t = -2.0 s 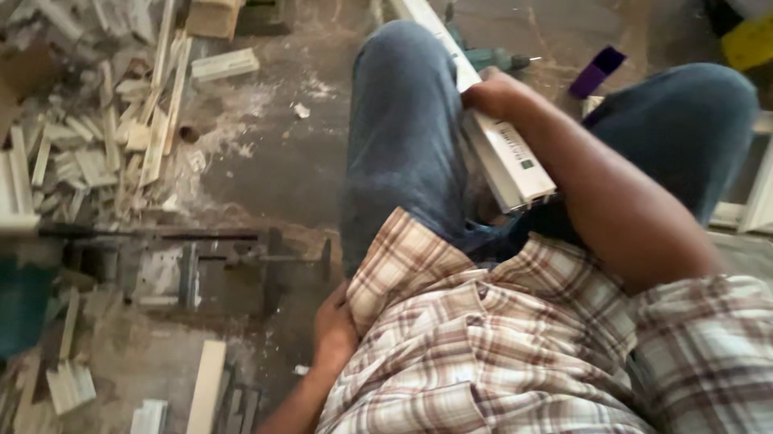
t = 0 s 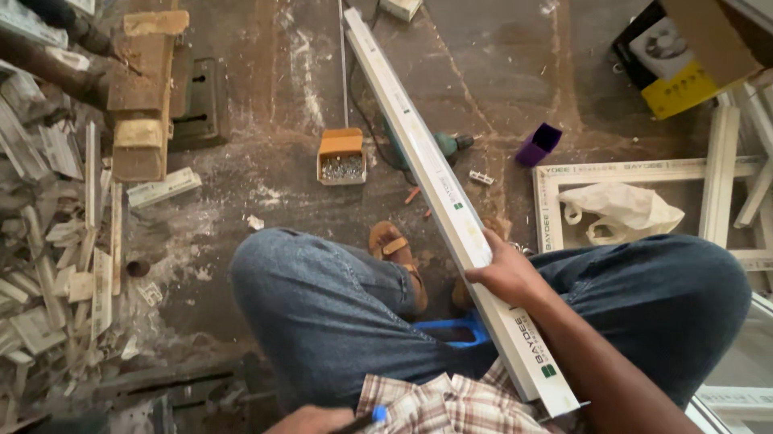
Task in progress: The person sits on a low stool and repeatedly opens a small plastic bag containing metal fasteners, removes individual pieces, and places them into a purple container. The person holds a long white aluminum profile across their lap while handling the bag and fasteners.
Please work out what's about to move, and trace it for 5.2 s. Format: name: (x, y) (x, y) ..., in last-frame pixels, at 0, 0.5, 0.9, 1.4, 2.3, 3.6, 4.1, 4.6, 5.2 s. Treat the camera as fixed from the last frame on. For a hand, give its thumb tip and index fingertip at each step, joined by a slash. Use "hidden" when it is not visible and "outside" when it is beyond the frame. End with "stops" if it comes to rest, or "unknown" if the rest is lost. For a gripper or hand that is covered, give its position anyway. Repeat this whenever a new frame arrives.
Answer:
long white window profile: (440, 193) (469, 227) (442, 270) stops
black pen with blue cap: (360, 423) (421, 303) (483, 341) (484, 337) (404, 361) (404, 365) (384, 354) (386, 351) (420, 366)
left hand: outside (411, 338)/(427, 347) (465, 377)/(474, 366) outside outside outside (386, 414)/(377, 407) unknown
right hand: (465, 274)/(475, 225) (501, 316)/(515, 259) (466, 353)/(450, 357) (475, 352)/(469, 352) (413, 378)/(420, 366) (413, 384)/(421, 371) (402, 372)/(403, 364) (400, 369)/(404, 360) (437, 394)/(442, 383)

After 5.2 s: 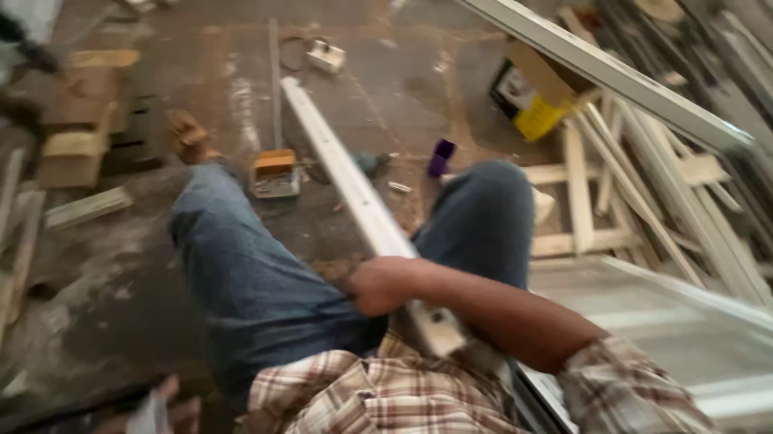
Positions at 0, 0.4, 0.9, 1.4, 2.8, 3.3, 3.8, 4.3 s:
long white window profile: (360, 200) (353, 207) (340, 104) stops
black pen with blue cap: (338, 272) (363, 276) (384, 78) (367, 106) (351, 120) (351, 131) (346, 146) (456, 79)
small clear plastic bag: (147, 416) (243, 191) (306, 97) (339, 142) (317, 139) (329, 153) (331, 169) (328, 175)
left hand: (166, 345)/(151, 326) (254, 206)/(220, 164) (282, 77)/(305, 87) (337, 121)/(347, 136) (313, 123)/(318, 120) (328, 145)/(334, 151) (326, 158)/(331, 166) (320, 153)/(324, 163)
right hand: (358, 304)/(366, 301) (370, 291)/(361, 289) (364, 105)/(371, 114) (342, 126)/(341, 117) (333, 136)/(336, 141) (348, 148)/(352, 147) (340, 163)/(345, 162) (459, 55)/(448, 64)

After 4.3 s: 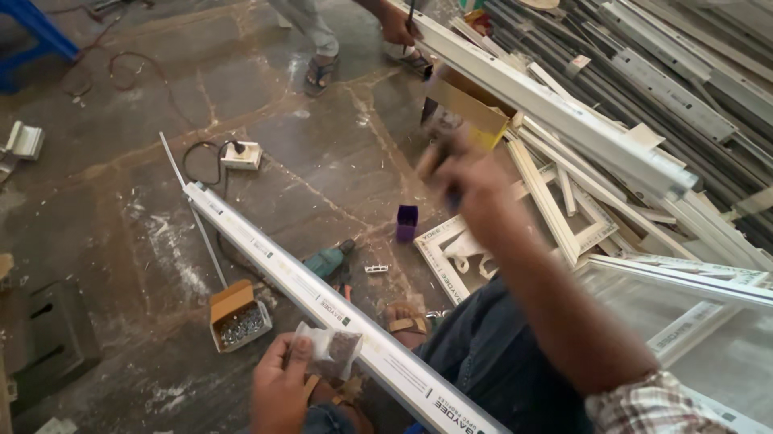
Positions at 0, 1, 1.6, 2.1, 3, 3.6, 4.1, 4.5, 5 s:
black pen with blue cap: (452, 193) (475, 154) (327, 327) (327, 324) (323, 312) (344, 297) (367, 291) (348, 299) (347, 303)
left hand: (308, 330)/(316, 334) (336, 336)/(332, 335) (324, 329)/(325, 324) (321, 344)/(324, 335) (312, 333)/(316, 330) (307, 340)/(313, 328) (304, 341)/(308, 348) (315, 346)/(307, 348) (306, 342)/(291, 334)
right hand: (444, 165)/(434, 178) (484, 195)/(476, 150) (339, 342)/(342, 333) (337, 353)/(350, 334) (331, 340)/(331, 342) (333, 346)/(345, 336) (351, 312)/(342, 313) (343, 311)/(339, 331) (331, 312)/(327, 338)

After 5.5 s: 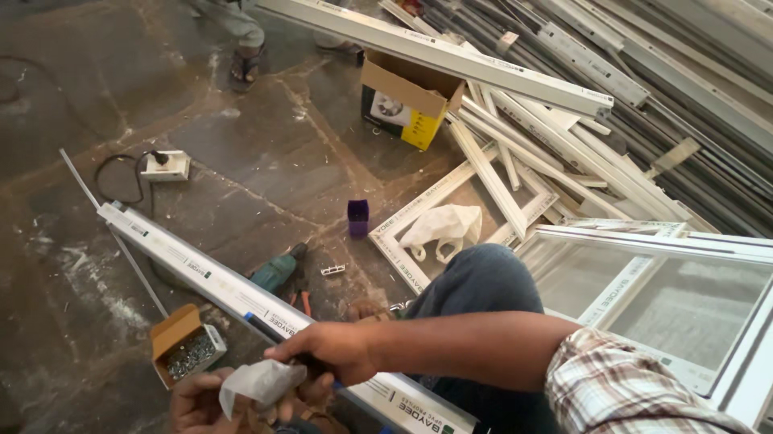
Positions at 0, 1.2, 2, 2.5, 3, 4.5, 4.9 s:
black pen with blue cap: (277, 339) (324, 302) (325, 304) (325, 274) (318, 281) (347, 258) (335, 285)
small clear plastic bag: (262, 388) (269, 362) (284, 369) (272, 351) (283, 344) (303, 288) (296, 315)
left hand: (245, 376)/(212, 354) (153, 418)/(240, 350) (271, 376)/(274, 372) (279, 380)/(266, 366) (272, 385)/(265, 363) (285, 319)/(281, 317) (268, 324)/(272, 331)
right hand: (274, 354)/(275, 389) (303, 353)/(295, 315) (307, 366)/(301, 344) (304, 334)/(310, 322) (295, 341)/(294, 333) (319, 307)/(322, 296) (320, 332)/(325, 319)

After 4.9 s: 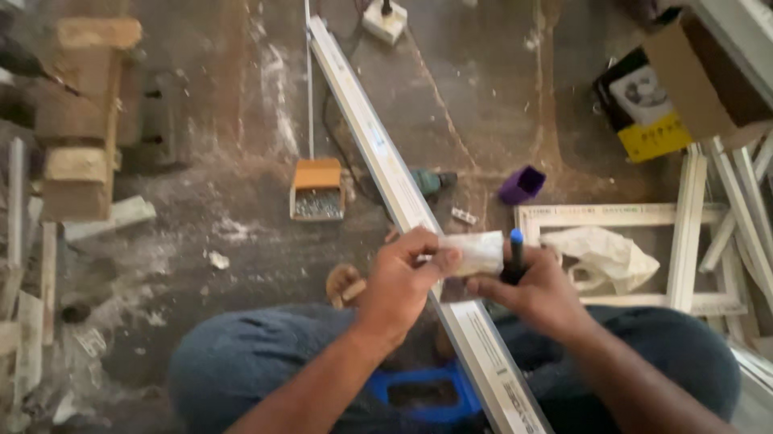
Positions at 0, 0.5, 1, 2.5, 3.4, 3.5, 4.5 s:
black pen with blue cap: (516, 258) (479, 240) (522, 236) (589, 269) (591, 263) (592, 267) (522, 262)
small clear plastic bag: (470, 260) (449, 258) (472, 255) (497, 263) (500, 258) (499, 260) (464, 284)
left hand: (453, 257)/(448, 263) (437, 242)/(425, 251) (434, 241)/(443, 238) (447, 253)/(450, 252) (449, 252)/(454, 247) (448, 251)/(453, 247) (439, 244)/(449, 243)
right hand: (475, 288)/(481, 278) (464, 277)/(447, 259) (472, 284)/(468, 249) (511, 282)/(515, 265) (509, 277)/(513, 262) (510, 277)/(514, 265) (499, 285)/(478, 277)

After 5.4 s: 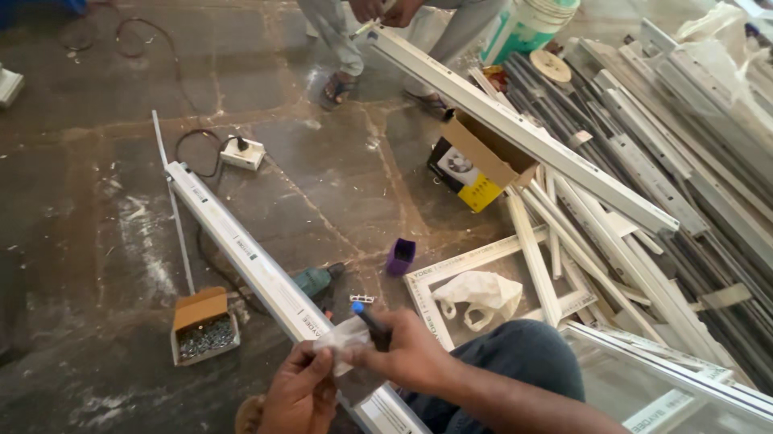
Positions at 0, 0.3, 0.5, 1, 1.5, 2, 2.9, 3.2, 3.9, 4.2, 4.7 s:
black pen with blue cap: (374, 325) (377, 326) (378, 318) (408, 321) (427, 319) (404, 332) (381, 338) (373, 335) (371, 337) stops
small clear plastic bag: (349, 356) (361, 363) (356, 342) (370, 345) (381, 353) (371, 355) (360, 365) (355, 363) stops
left hand: (327, 351)/(331, 335) (338, 353)/(344, 335) (349, 343)/(352, 330) (354, 361)/(356, 342) (350, 362)/(352, 350) (338, 367)/(341, 357) (336, 361)/(336, 356) (335, 361)/(332, 354) (335, 355)/(333, 359) (335, 355)/(337, 350) (338, 357)/(338, 349)
right hand: (351, 359)/(355, 350) (351, 361)/(354, 352) (355, 345)/(362, 343) (377, 347)/(381, 343) (378, 346)/(381, 330) (365, 360)/(366, 340) (348, 358)/(347, 348) (345, 363)/(349, 354) (344, 360)/(345, 341) (351, 358)/(366, 347) (346, 360)/(358, 348)

